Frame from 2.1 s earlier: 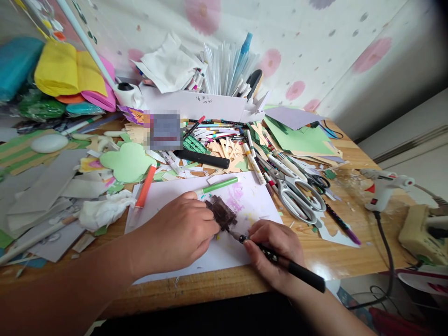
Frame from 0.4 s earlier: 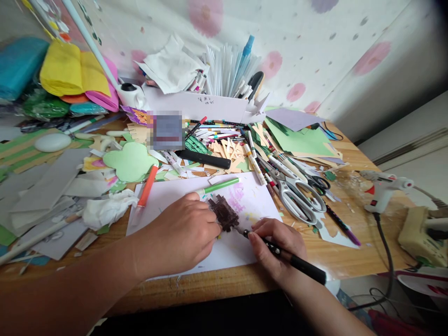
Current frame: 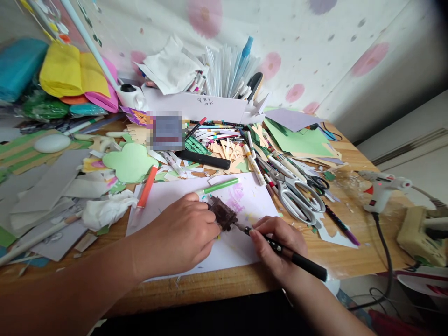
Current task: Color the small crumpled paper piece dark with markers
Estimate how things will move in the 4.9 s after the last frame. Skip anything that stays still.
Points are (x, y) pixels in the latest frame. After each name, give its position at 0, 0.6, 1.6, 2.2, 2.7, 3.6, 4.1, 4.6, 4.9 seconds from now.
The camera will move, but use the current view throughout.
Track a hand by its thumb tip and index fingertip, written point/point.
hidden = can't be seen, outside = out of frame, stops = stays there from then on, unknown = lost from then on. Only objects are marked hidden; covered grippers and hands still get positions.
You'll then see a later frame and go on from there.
black marker: (283, 251) (291, 247) (297, 246) (295, 247) (300, 236) (310, 238) (309, 241) (289, 241) (286, 243)
small dark crumpled paper piece: (223, 214) (221, 215) (230, 214) (226, 196) (225, 198) (235, 215) (234, 217) (229, 219) (230, 221)
left hand: (213, 237)/(209, 242) (203, 213)/(198, 220) (223, 213)/(223, 221) (210, 204)/(215, 205) (214, 229)/(197, 239) (226, 219)/(224, 228) (238, 237)/(243, 241) (223, 254)/(236, 244) (221, 251)/(232, 244)
right hand: (251, 232)/(256, 243) (262, 229)/(267, 234) (267, 230)/(273, 239) (264, 232)/(268, 228) (274, 222)/(277, 207) (282, 221)/(281, 209) (277, 224)/(275, 220) (257, 229)/(264, 239) (255, 231)/(261, 241)

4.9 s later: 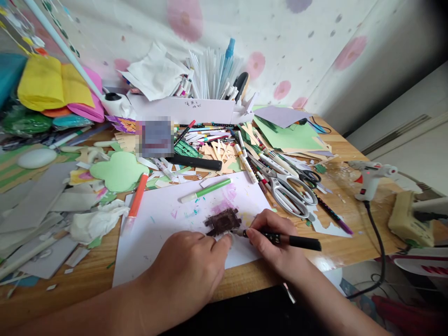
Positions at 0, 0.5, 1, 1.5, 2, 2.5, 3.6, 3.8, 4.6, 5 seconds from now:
black marker: (278, 239) (278, 241) (277, 244) (282, 243) (288, 245) (297, 242) (296, 243) (284, 244) (280, 252) (283, 255)
small dark crumpled paper piece: (223, 222) (224, 222) (224, 222) (224, 221) (228, 227) (235, 234) stops
green and white marker: (206, 190) (206, 190) (206, 190) (206, 190) (206, 190) (207, 191) (221, 217) (226, 205) (225, 203) (229, 205)
left hand: (216, 254)/(227, 245) (214, 252)/(224, 243) (214, 252)/(223, 243) (214, 241)/(222, 238) (215, 229)/(223, 225) (196, 195)/(190, 198) (231, 202)/(223, 209) (240, 213)/(227, 220) (239, 210)/(226, 215) (242, 211)/(228, 215)
right hand: (248, 230)/(254, 240) (249, 232)/(255, 242) (247, 233)/(254, 244) (251, 234)/(258, 245) (254, 234)/(262, 244) (265, 227)/(269, 238) (264, 230)/(270, 241) (253, 234)/(262, 247) (250, 241)/(258, 254) (250, 245)/(260, 259)

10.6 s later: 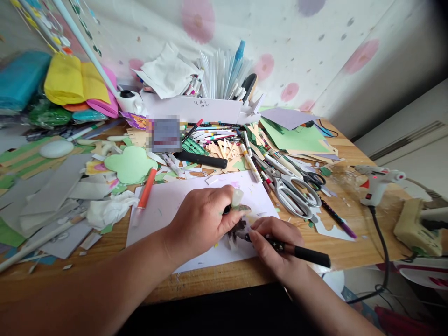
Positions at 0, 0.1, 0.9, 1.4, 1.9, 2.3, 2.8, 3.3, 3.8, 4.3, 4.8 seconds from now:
black marker: (284, 247) (278, 250) (277, 254) (289, 248) (312, 253) (284, 270) (284, 267) (276, 267) (278, 268) (283, 269) (278, 259)
right hand: (252, 234)/(260, 248) (249, 237)/(258, 250) (246, 241)/(255, 255) (258, 238)/(267, 245) (286, 243)/(286, 253) (253, 255)/(264, 270) (251, 251)/(262, 264) (248, 251)/(257, 265) (249, 255)/(261, 268) (250, 254)/(262, 269) (251, 246)/(262, 262)

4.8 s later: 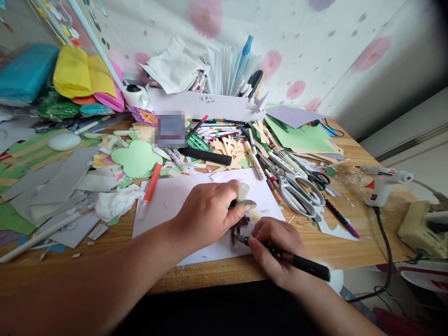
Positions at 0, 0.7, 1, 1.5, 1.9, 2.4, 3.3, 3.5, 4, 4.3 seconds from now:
black marker: (283, 255) (288, 256) (287, 255) (296, 262) (293, 258) (300, 262) (302, 262) (313, 265) (291, 265) (289, 262)
right hand: (256, 242)/(266, 257) (260, 241)/(269, 257) (260, 240)/(267, 255) (263, 243)/(271, 260) (261, 243)/(270, 259) (262, 242)/(269, 258) (269, 242)/(275, 260) (278, 239)/(282, 252) (261, 252)/(274, 269) (260, 249)/(273, 266)

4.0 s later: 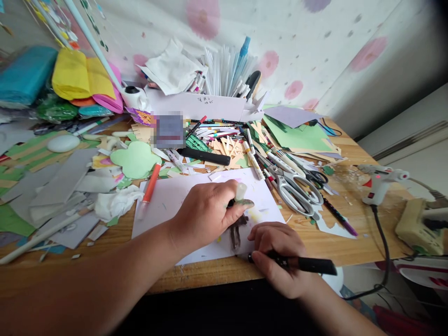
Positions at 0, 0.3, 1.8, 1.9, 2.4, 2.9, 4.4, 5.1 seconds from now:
black marker: (288, 262) (286, 259) (286, 250) (290, 255) (293, 257) (299, 263) (290, 272) (303, 268)
small dark crumpled paper piece: (238, 226) (238, 226) (238, 226) (238, 226) (238, 226) (238, 226) (244, 219) (243, 220)
green and white marker: (240, 194) (240, 194) (239, 193) (239, 193) (239, 193) (238, 194) (237, 222) (233, 229)
left hand: (251, 200)/(237, 205) (250, 201)/(236, 204) (250, 201)/(235, 204) (251, 201)/(236, 204) (249, 201)/(235, 203) (248, 202)/(235, 206) (247, 228)/(242, 234) (239, 226)/(235, 237)
right hand: (259, 251)/(271, 266) (258, 247)/(270, 264) (259, 238)/(268, 253) (259, 238)/(268, 254) (261, 244)/(272, 259) (267, 248)/(278, 263) (260, 254)/(273, 273) (270, 248)/(281, 266)

